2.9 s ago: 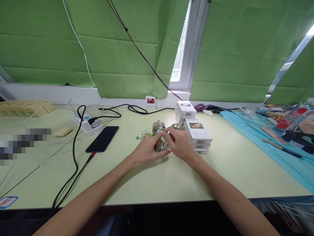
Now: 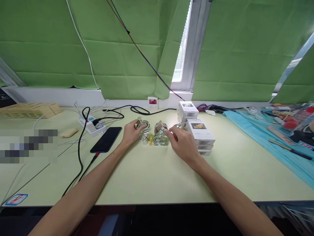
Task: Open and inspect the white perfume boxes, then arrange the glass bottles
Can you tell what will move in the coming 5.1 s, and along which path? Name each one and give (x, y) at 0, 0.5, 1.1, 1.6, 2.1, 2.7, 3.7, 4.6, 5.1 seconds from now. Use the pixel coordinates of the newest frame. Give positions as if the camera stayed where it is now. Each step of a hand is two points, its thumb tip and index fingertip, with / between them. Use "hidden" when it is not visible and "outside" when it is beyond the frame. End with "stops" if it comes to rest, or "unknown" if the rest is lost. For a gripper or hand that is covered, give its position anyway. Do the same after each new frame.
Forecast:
left hand: (145, 126)/(141, 127) (147, 126)/(144, 126) (147, 126)/(146, 122) (147, 127)/(147, 121) (146, 123)/(144, 118) (153, 135)/(154, 135) (149, 141)/(150, 137) (140, 139)/(142, 140) (141, 136)/(143, 139)
right hand: (167, 131)/(169, 137) (166, 132)/(169, 138) (165, 134)/(169, 140) (164, 134)/(168, 141) (164, 135)/(167, 139) (166, 138)/(166, 132) (165, 143)/(162, 128) (165, 142)/(164, 129) (166, 143)/(164, 134)

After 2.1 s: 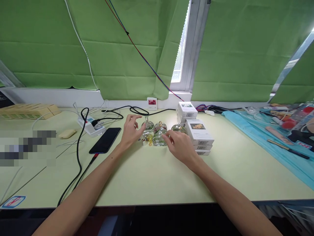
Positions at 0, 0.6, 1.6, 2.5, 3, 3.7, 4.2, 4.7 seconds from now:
left hand: (145, 124)/(143, 118) (152, 136)/(153, 136) (149, 142)/(150, 137) (139, 140)/(142, 140) (140, 136)/(142, 139) (157, 133)/(156, 136) (157, 134)/(157, 137) (157, 134)/(158, 135)
right hand: (164, 136)/(166, 140) (166, 139)/(165, 133) (164, 143)/(162, 129) (165, 143)/(163, 130) (165, 143)/(164, 135) (165, 145)/(163, 135) (164, 145)/(163, 136) (165, 145)/(164, 138)

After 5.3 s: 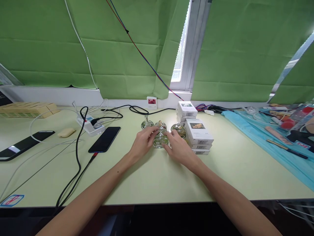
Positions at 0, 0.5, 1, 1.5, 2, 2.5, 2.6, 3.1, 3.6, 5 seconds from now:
left hand: (157, 132)/(159, 131) (160, 135)/(163, 131) (160, 137)/(165, 132) (160, 137)/(166, 133) (160, 137)/(166, 133) (160, 135)/(162, 129) (159, 135)/(161, 129) (160, 137)/(161, 134) (161, 135)/(162, 137) (166, 142)/(166, 142)
right hand: (164, 143)/(164, 137) (164, 142)/(163, 137) (164, 142)/(163, 136) (164, 142)/(163, 138) (165, 139)/(164, 136) (164, 139)/(159, 131) (164, 139)/(158, 132) (164, 139)/(158, 135) (164, 138)/(159, 135) (165, 135)/(164, 140)

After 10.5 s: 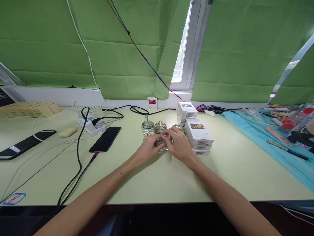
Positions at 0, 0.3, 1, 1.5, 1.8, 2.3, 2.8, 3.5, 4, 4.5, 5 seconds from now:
left hand: (164, 142)/(164, 144) (166, 143)/(166, 143) (167, 142)/(166, 144) (167, 143)/(162, 134) (165, 143)/(167, 135) stops

